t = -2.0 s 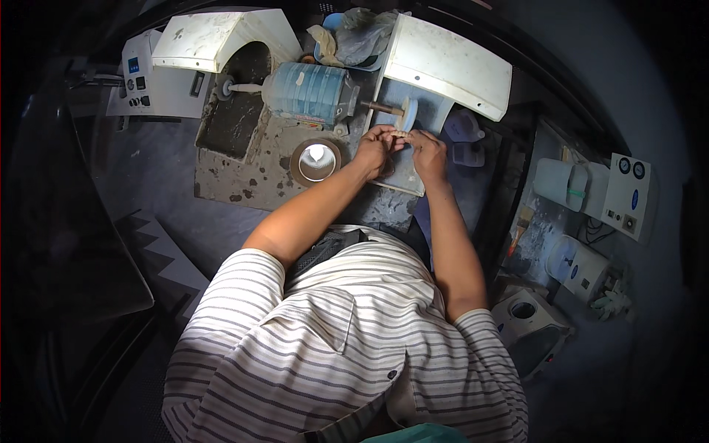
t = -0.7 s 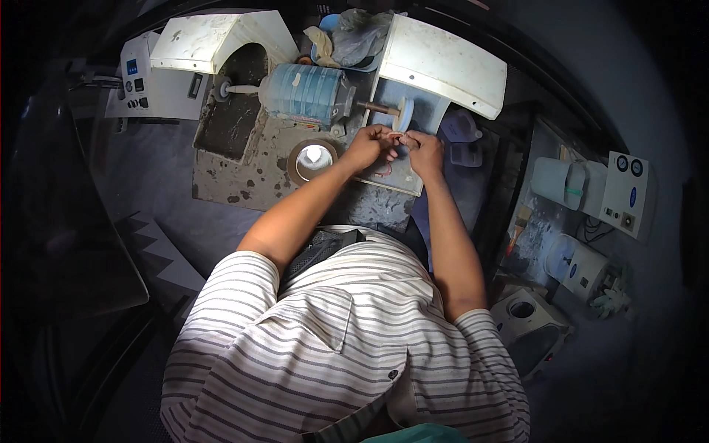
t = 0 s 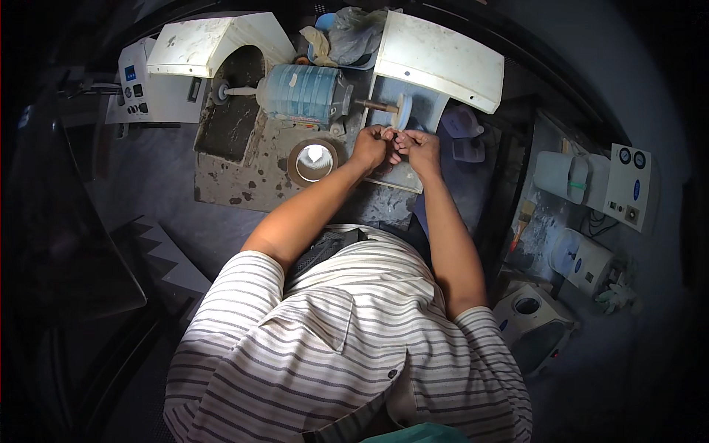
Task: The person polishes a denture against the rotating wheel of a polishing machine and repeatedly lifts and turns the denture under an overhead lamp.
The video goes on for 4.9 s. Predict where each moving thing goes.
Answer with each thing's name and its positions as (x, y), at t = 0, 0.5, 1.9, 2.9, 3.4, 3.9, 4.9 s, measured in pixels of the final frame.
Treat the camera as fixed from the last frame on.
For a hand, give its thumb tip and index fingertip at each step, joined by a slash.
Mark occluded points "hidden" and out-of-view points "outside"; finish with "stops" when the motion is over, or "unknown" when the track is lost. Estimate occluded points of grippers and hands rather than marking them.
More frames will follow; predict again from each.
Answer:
left hand: (394, 132)/(397, 138) (388, 133)/(396, 139) (391, 134)/(400, 139) (381, 127)/(392, 136) (387, 132)/(398, 140) (388, 124)/(398, 134) (389, 135)/(392, 135)

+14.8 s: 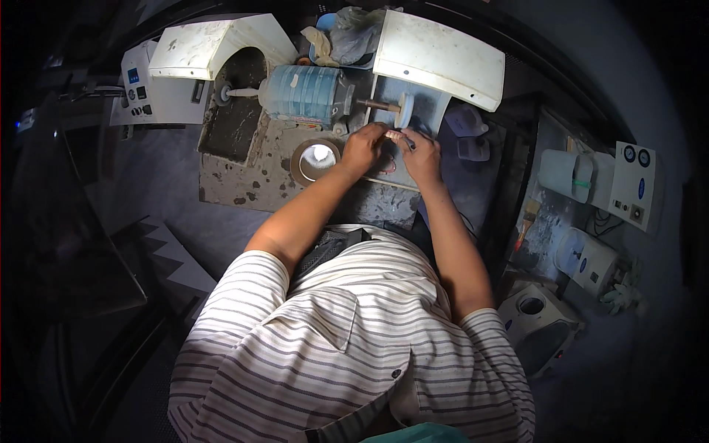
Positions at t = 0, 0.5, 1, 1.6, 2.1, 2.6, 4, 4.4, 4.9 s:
left hand: (382, 135)/(385, 127) (391, 132)/(391, 128) (397, 134)/(395, 131) (396, 134)/(394, 130) (389, 132)/(386, 131) (393, 133)/(391, 131) stops
right hand: (398, 139)/(405, 133) (407, 135)/(404, 133) (407, 131)/(411, 132) (406, 132)/(411, 133) (399, 133)/(401, 135) (404, 133)/(403, 136) (411, 137)/(407, 130) stops

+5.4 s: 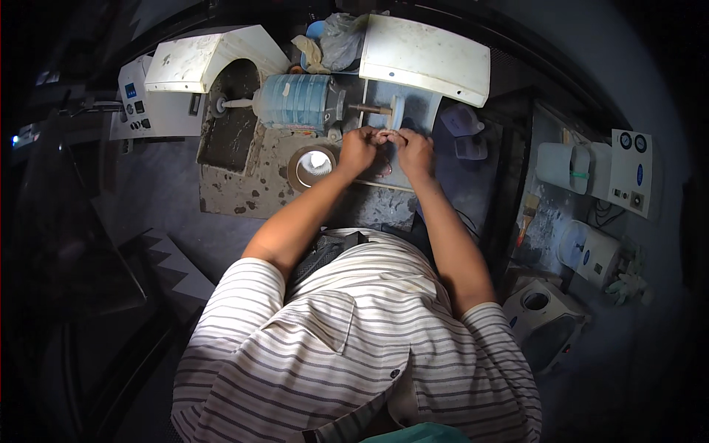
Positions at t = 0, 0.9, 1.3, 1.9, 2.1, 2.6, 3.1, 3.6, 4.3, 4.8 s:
pink denture with white teeth: (387, 133) (276, 160) (299, 150) (395, 131) (391, 133) (393, 137) (391, 135) (396, 133) (389, 132) (395, 133)
left hand: (381, 138)/(379, 134) (272, 158)/(272, 145) (296, 148)/(297, 133) (390, 134)/(387, 132) (388, 138)/(387, 136) (389, 140)/(387, 136) (390, 142)/(391, 143) (392, 135)/(388, 140) (386, 131)/(388, 135) (386, 138)/(388, 132)
right hand: (393, 135)/(396, 134) (295, 155)/(292, 145) (318, 152)/(318, 144) (403, 137)/(403, 134) stops

